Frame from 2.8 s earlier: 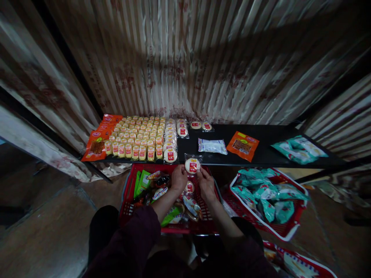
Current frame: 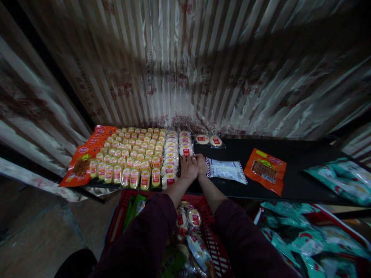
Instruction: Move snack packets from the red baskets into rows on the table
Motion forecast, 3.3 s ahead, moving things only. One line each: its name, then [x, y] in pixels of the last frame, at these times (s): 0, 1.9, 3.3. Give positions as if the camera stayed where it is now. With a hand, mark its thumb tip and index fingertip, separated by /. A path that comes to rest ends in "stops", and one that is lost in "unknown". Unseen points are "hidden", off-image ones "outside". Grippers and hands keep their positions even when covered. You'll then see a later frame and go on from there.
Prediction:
left hand: [193, 159]/[195, 160] [192, 167]/[195, 170] unknown
right hand: [194, 158]/[194, 157] [194, 168]/[192, 161] [179, 218]/[179, 212]

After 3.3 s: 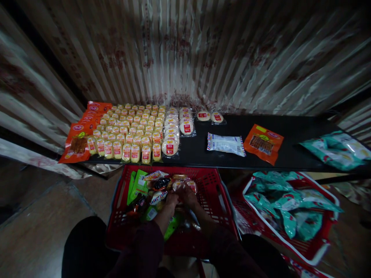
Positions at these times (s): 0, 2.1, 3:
round rice cracker packet with red label: [190, 187] [180, 193] [182, 194]
right hand: [179, 188]/[179, 183] [185, 197]/[186, 195] [186, 200]/[186, 194]

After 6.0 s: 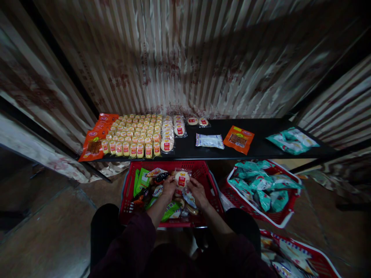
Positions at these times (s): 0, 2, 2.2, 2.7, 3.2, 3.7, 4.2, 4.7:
round rice cracker packet with red label: [182, 180] [185, 144] [185, 142] [183, 138] [182, 137] stops
right hand: [186, 180]/[185, 177] [190, 144]/[189, 141] [190, 143]/[189, 140] [189, 139]/[187, 136] [187, 137]/[187, 135] stops

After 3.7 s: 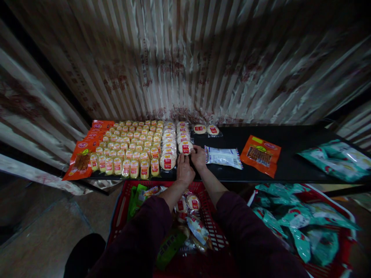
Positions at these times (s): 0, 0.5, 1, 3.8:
round rice cracker packet with red label: [194, 203] [194, 203] [194, 203] [180, 200]
right hand: [193, 149]/[191, 146] [192, 148]/[191, 146] [191, 148]/[190, 146] [184, 204]/[185, 199]

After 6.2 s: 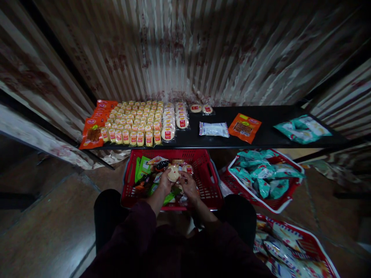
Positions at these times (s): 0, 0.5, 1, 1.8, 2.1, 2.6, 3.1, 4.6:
round rice cracker packet with red label: [173, 174] [176, 175] [181, 172] [185, 151] [186, 143] [186, 134] [186, 129] [184, 127]
right hand: [181, 177]/[178, 172] [173, 181]/[175, 173] [185, 172]/[182, 170] [191, 153]/[191, 148] [191, 146]/[192, 141] [191, 138]/[191, 133] [189, 133]/[191, 128] [187, 132]/[188, 127]

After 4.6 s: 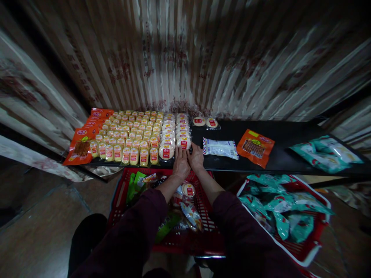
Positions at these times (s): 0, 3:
round rice cracker packet with red label: [188, 191] [175, 196]
right hand: [188, 150]/[189, 143] [180, 193]/[180, 190]

